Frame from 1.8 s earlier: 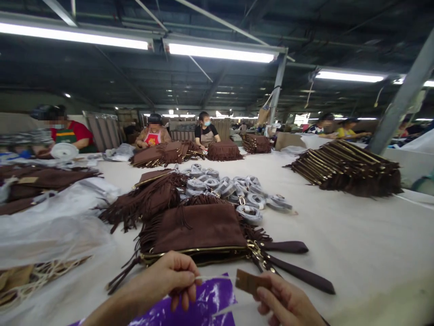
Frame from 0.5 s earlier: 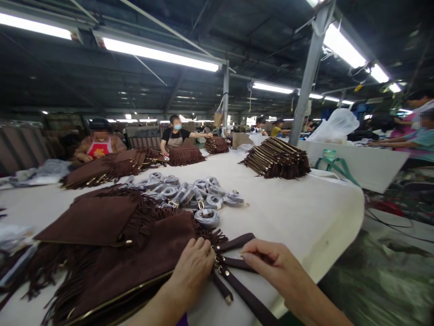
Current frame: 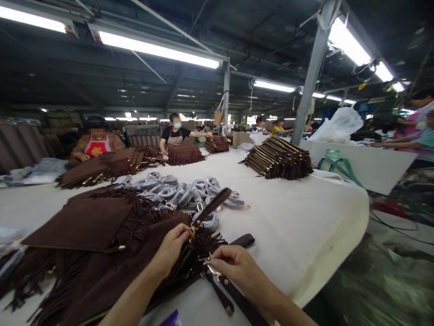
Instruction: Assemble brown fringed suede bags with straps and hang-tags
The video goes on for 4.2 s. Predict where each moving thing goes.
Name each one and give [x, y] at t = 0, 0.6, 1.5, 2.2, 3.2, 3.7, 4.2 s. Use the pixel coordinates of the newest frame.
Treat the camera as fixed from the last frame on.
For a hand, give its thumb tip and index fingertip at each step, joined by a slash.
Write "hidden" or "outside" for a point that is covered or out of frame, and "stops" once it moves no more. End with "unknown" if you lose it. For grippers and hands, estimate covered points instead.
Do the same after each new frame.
brown cardboard hang-tag with string: [266, 316] hidden hidden [225, 270] hidden hidden hidden
brown fringed suede bag: [132, 264] [140, 256] [142, 256] [141, 263] stops
left hand: [192, 232]/[191, 239] [191, 235]/[189, 240] [194, 231]/[191, 238] [195, 235]/[193, 240] [183, 230]/[180, 236] [187, 237]/[190, 237] [193, 240]/[194, 248]
right hand: [213, 264]/[212, 273] [195, 243]/[189, 249] [197, 242]/[200, 251] [192, 240]/[194, 242] [200, 241]/[204, 247] [191, 233]/[193, 240] [192, 235]/[193, 236]

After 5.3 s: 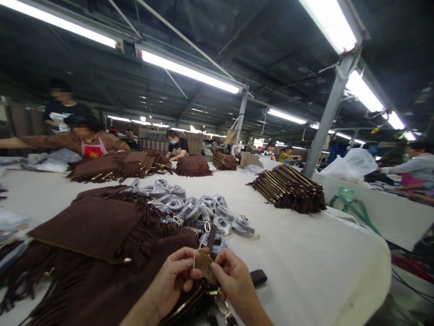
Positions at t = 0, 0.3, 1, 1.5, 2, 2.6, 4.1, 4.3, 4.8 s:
brown cardboard hang-tag with string: [205, 265] [213, 280] [235, 280] stops
brown fringed suede bag: [142, 279] [142, 279] [154, 280] [153, 269] stops
coiled wrapped strap with gold clasps: [214, 243] [214, 243] [214, 243] [214, 243] [214, 243] [214, 243] [214, 243] [214, 243] [193, 210]
left hand: [199, 262]/[199, 262] [202, 269]/[209, 284] outside/[165, 294] outside unknown
right hand: [207, 261]/[216, 268] [217, 268]/[218, 272] unknown

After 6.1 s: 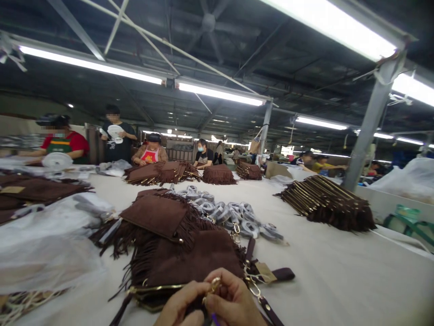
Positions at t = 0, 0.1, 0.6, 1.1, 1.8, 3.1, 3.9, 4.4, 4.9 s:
brown fringed suede bag: [191, 261] [191, 261] [191, 261] [191, 261] [191, 261] [194, 250] [189, 254] [186, 252] [186, 250]
coiled wrapped strap with gold clasps: [209, 312] outside outside outside [223, 321] [219, 321] hidden hidden hidden
right hand: [205, 301]/[207, 291] [203, 310]/[209, 303] [250, 299]/[236, 291] [229, 318]/outside [231, 281]/[231, 294] [212, 275]/[218, 287] [228, 276]/[237, 290] [234, 284]/[235, 287] [236, 279]/[235, 279]

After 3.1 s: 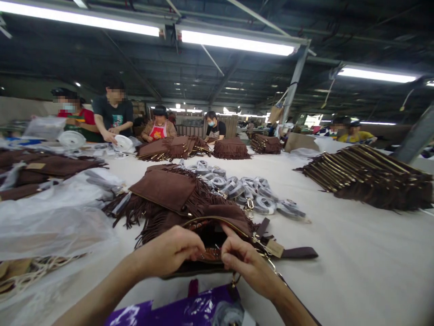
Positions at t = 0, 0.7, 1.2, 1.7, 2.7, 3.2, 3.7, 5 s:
brown fringed suede bag: [200, 228] [196, 229] [194, 227] [194, 225] [194, 225] [193, 224] [191, 221] [188, 224]
coiled wrapped strap with gold clasps: [229, 315] hidden hidden hidden [242, 296] [240, 290] [246, 291] [245, 298]
left hand: [197, 244]/[207, 254] [220, 238]/[239, 233] [220, 239]/[230, 234] [221, 236]/[227, 229] [224, 228]/[232, 225] [222, 233]/[233, 230] [219, 230]/[225, 235] [218, 232]/[224, 239]
right hand: [221, 255]/[228, 268] [239, 256]/[249, 270] [246, 261]/[248, 265] [248, 255]/[247, 256] [243, 243]/[237, 249] [236, 235]/[231, 239] [247, 241]/[240, 243] [246, 252]/[245, 260]

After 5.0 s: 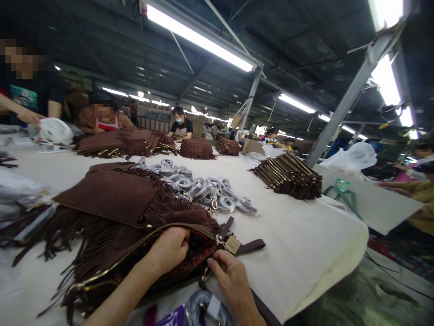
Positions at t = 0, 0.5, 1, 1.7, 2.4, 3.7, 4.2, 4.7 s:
brown fringed suede bag: [146, 241] [148, 239] [149, 231] [149, 241] [150, 244] [152, 245] [169, 243] [166, 242]
coiled wrapped strap with gold clasps: [209, 310] [205, 293] [202, 277] [203, 285] [207, 289] [200, 300] hidden hidden
left hand: [182, 243]/[188, 250] [192, 240]/[196, 251] [202, 239]/[202, 234] [199, 244]/[198, 243] [202, 249]/[201, 247] [185, 254]/[197, 250] [142, 241]/[151, 247] [128, 277]/[153, 260]
right hand: [210, 259]/[209, 267] [207, 250]/[205, 259] [208, 235]/[205, 244] [208, 244]/[203, 251] [209, 246]/[205, 258] [205, 311]/[205, 272] unknown

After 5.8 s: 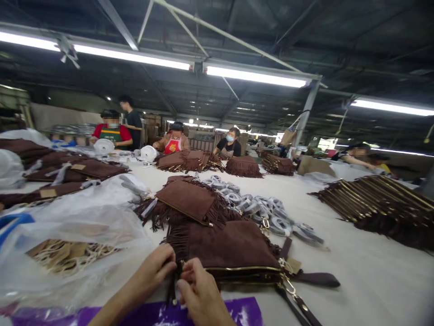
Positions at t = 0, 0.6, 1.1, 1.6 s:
left hand: [176, 263]/[172, 269] [155, 254]/[168, 250] [169, 271]/[177, 274] [187, 266]/[183, 277]
right hand: [184, 287]/[180, 276] [182, 273]/[173, 275] [173, 306]/[176, 280] [198, 274]/[195, 267]

